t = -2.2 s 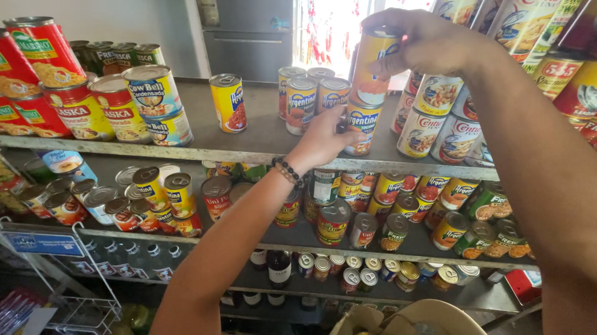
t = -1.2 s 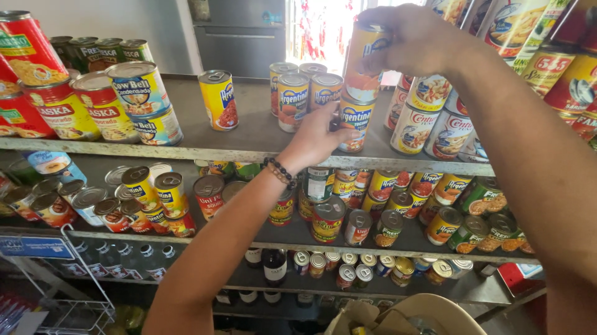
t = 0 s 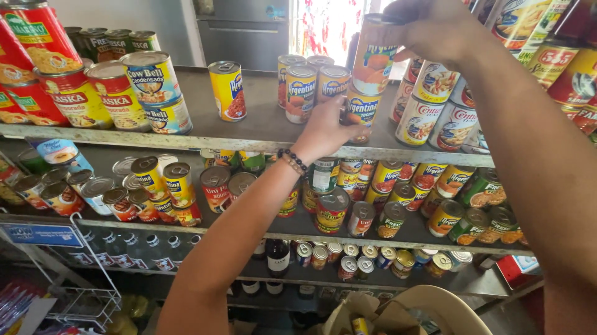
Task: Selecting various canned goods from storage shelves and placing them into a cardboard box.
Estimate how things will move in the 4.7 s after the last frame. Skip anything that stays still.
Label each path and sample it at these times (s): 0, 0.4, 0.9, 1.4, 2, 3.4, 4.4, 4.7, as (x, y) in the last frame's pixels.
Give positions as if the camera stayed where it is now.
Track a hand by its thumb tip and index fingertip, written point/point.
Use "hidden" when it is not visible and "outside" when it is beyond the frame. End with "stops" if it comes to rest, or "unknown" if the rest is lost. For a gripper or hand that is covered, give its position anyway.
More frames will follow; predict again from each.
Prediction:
yellow Argentina tocino can: (375, 56) (376, 53) (376, 56) (381, 76) (359, 114) (253, 105) hidden hidden
yellow Argentina tocino can: (361, 115) (362, 114) (362, 116) (287, 37) (374, 45) (207, 102) (224, 98) (224, 98)
left hand: (366, 131)/(356, 110) (359, 136)/(352, 110) (368, 133)/(357, 110) (309, 59)/(290, 28) (381, 64)/(362, 41) (227, 121)/(188, 72) (314, 84)/(308, 63) (304, 77)/(306, 66)
right hand: (372, 35)/(383, 18) (373, 39)/(382, 19) (367, 48)/(383, 14) (383, 65)/(394, 29) (349, 118)/(363, 97) (240, 126)/(263, 99) (327, 112)/(351, 81) (323, 111)/(347, 87)

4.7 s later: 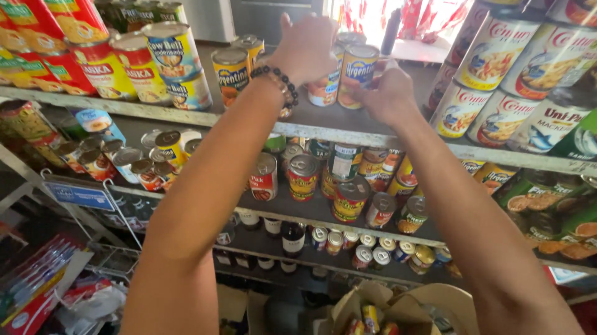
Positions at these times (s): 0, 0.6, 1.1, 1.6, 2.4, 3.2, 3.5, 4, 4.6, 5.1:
yellow Argentina tocino can: (325, 82) (303, 76) (297, 84) stops
yellow Argentina meat loaf can: (356, 77) (332, 77) (325, 89) stops
small orange-red can: hidden outside outside outside outside outside (374, 334) outside outside outside
small orange-red can: hidden (354, 325) (354, 325) (354, 325) (354, 325) (354, 325) (354, 325) (354, 325) (360, 319) outside
left hand: (328, 54)/(330, 42) (299, 48)/(298, 55) (343, 139)/(343, 122) (370, 331)/(370, 321) outside outside outside outside outside outside
right hand: (346, 92)/(374, 67) (351, 100)/(339, 90) (409, 249)/(399, 239) outside outside outside (378, 334)/(369, 332) (363, 332)/outside (354, 302)/(363, 305) outside

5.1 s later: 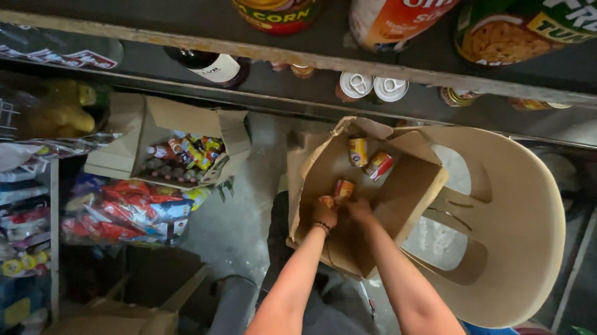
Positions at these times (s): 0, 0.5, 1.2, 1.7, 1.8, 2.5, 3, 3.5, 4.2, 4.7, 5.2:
red Uni-Pak squid can: (354, 87) (354, 87) (367, 109) (368, 139) (367, 160) (388, 256) (416, 264) hidden hidden hidden hidden
red Uni-Pak squid can: (396, 21) (396, 21) (396, 21) (396, 21) (396, 21) (396, 21) (396, 21) (396, 21) (396, 21) (391, 71) hidden
small orange-red can: (343, 191) (353, 203) stops
left hand: (338, 200)/(323, 194) (341, 168)/(336, 160) (356, 120)/(363, 83) (367, 157)/(364, 121) (376, 189)/(367, 154) (381, 328)/(390, 280) outside/(444, 324) unknown
right hand: (340, 199)/(345, 198) (359, 173)/(363, 165) (367, 123)/(367, 122) (372, 160)/(381, 155) (382, 180)/(394, 173) (434, 260)/(431, 252) (484, 302)/(488, 281) unknown

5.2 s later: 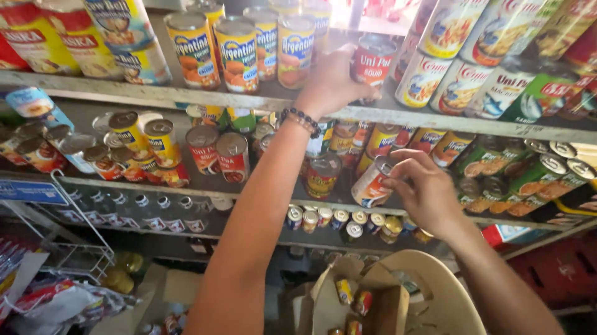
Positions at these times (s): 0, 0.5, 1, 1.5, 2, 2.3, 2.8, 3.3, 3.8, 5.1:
red Uni-Pak squid can: (376, 181) (411, 10) (385, 9) (382, 11) (355, 4) (347, 31) (352, 50) (353, 57) (352, 55) (342, 65)
left hand: (377, 93)/(360, 62) (380, 93)/(361, 62) (379, 93)/(360, 64) (380, 94)/(360, 65) (395, 91)/(364, 68) (357, 64)/(339, 45) (350, 68)/(331, 24) (355, 71)/(346, 30) (355, 71)/(353, 34) (342, 37)/(347, 28)
right hand: (388, 181)/(395, 174) outside outside outside outside (338, 22)/outside (347, 46)/(359, 12) (380, 74)/(393, 54) (355, 133)/(371, 99) (356, 127)/(374, 103)

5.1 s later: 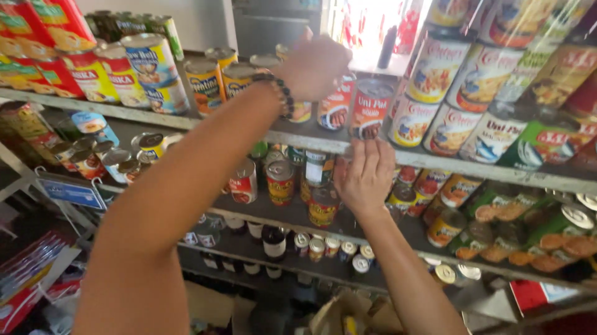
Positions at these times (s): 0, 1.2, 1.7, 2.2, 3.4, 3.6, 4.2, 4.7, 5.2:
red Uni-Pak squid can: (370, 110) (368, 119) (354, 117) stops
red Uni-Pak squid can: (336, 104) (323, 117) (318, 116) stops
left hand: (333, 81)/(337, 74) (316, 98)/(308, 108) (311, 125)/(321, 112) (342, 174)/(332, 152) (364, 280)/(365, 261) (354, 312)/(354, 302) outside outside outside/(357, 331)
right hand: (344, 160)/(358, 140) (374, 142)/(382, 123) (394, 158)/(397, 132) (374, 254)/(372, 246) (365, 318)/(360, 307) (362, 323)/(359, 315) outside outside outside/(364, 327)

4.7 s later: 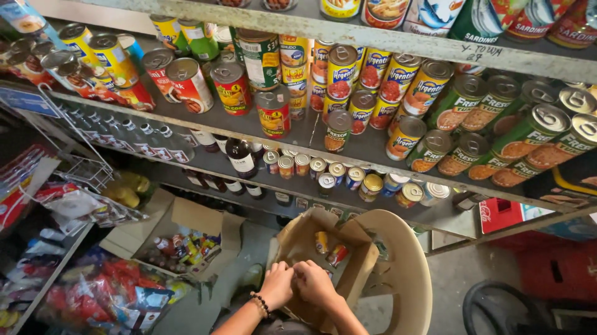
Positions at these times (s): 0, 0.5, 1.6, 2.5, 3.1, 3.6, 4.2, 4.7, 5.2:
red Uni-Pak squid can: (279, 4) (279, 4) (279, 4) outside outside outside outside outside hidden
red Uni-Pak squid can: (231, 3) (231, 3) (231, 3) outside outside outside outside outside hidden
left hand: (287, 284)/(292, 276) (290, 255)/(297, 242) outside outside outside outside outside outside (165, 29)/(168, 3)
right hand: (298, 279)/(294, 271) (303, 248)/(298, 237) outside outside outside outside outside outside (257, 48)/(247, 22)

